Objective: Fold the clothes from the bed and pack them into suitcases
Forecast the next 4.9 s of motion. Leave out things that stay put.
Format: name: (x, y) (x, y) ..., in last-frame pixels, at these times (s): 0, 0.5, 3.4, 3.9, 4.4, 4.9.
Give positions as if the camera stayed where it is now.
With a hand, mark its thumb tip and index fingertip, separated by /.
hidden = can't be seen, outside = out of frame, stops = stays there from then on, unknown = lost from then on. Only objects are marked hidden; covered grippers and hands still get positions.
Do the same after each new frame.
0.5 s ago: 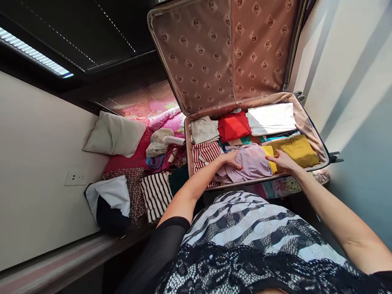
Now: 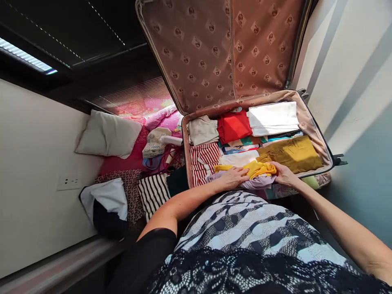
lilac garment: (245, 181) (252, 171) hidden hidden hidden hidden
yellow basketball shirt: (256, 170) (255, 159) hidden (151, 156) stops
red folded garment: (234, 126) (234, 126) (234, 126) (234, 126) (234, 122) (182, 120)
left hand: (242, 183)/(249, 181) (241, 175)/(245, 166) unknown
right hand: (266, 178)/(264, 167) (262, 171)/(259, 165) (230, 166)/(235, 164) (236, 139)/(240, 140) (236, 132)/(238, 129) (249, 144)/(249, 142)

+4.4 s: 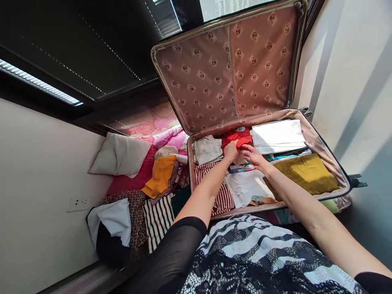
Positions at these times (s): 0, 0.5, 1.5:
red folded garment: (238, 140) (189, 143) (144, 232)
left hand: (239, 149)/(238, 139) (179, 149)/(179, 143) (163, 212)/(162, 201)
right hand: (241, 151)/(243, 147) (256, 164)/(255, 161) (252, 179)/(251, 176)

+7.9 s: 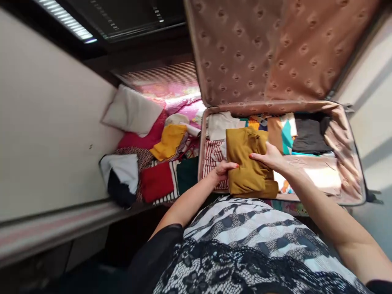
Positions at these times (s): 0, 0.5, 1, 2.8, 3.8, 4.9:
white folded garment: hidden (192, 165) (164, 177) stops
mustard folded garment: (250, 162) (157, 180) (145, 182) stops
red and white striped garment: (214, 161) (214, 161) (214, 161) (221, 171) (221, 171) (208, 177)
white shirt with orange print: hidden (260, 172) (260, 172) (260, 172) (256, 175) (231, 158)
right hand: (249, 155)/(255, 146) (215, 174)/(221, 162) (236, 170)/(245, 166) (231, 164)/(230, 151) (262, 174)/(249, 167) (245, 162)/(239, 152)

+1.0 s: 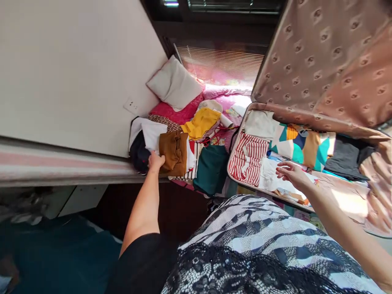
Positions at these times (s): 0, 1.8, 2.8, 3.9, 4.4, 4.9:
mustard folded garment: (173, 154) (181, 152) stops
red and white striped garment: (248, 158) (254, 165) (258, 164) (255, 164) (255, 164) (273, 149)
white shirt with orange print: (279, 180) (279, 180) (273, 182) (268, 156) (244, 157) (243, 147)
left hand: (165, 157)/(158, 150) (245, 160)/(257, 148) (246, 158)/(254, 148) unknown
right hand: (274, 168)/(278, 167) (258, 163)/(259, 151) (285, 182)/(273, 172) (300, 159)/(289, 150) (252, 162)/(256, 160) (248, 168)/(245, 163)

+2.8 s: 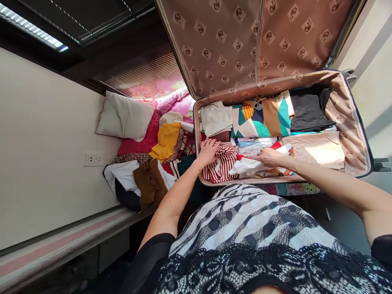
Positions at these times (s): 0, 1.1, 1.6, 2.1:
red and white striped garment: (220, 163) (206, 172) (206, 172) (218, 148)
white shirt with orange print: (257, 162) (229, 149) (219, 153) (211, 146)
right hand: (263, 160)/(249, 155) (241, 151)/(234, 141) (223, 157)/(228, 152) (218, 168)/(215, 163)

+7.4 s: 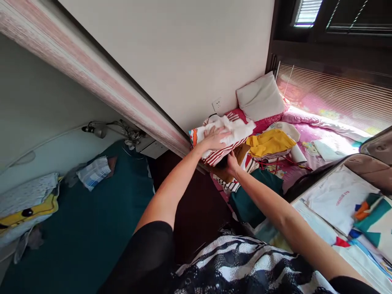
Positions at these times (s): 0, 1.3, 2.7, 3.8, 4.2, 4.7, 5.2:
white shirt with orange print: (217, 131) (213, 140) stops
teal geometric patterned garment bundle: (375, 225) outside outside outside (321, 166) (252, 192) (256, 192)
left hand: (227, 149)/(231, 136) outside (391, 247)/(391, 237) (319, 170)/(328, 180) (224, 172)/(234, 175) (229, 192)/(230, 187) (258, 180)/(259, 171)
right hand: (223, 156)/(224, 150) outside (373, 250)/outside outside (315, 166)/(316, 156) (254, 210)/(248, 205) (342, 261)/(338, 237)

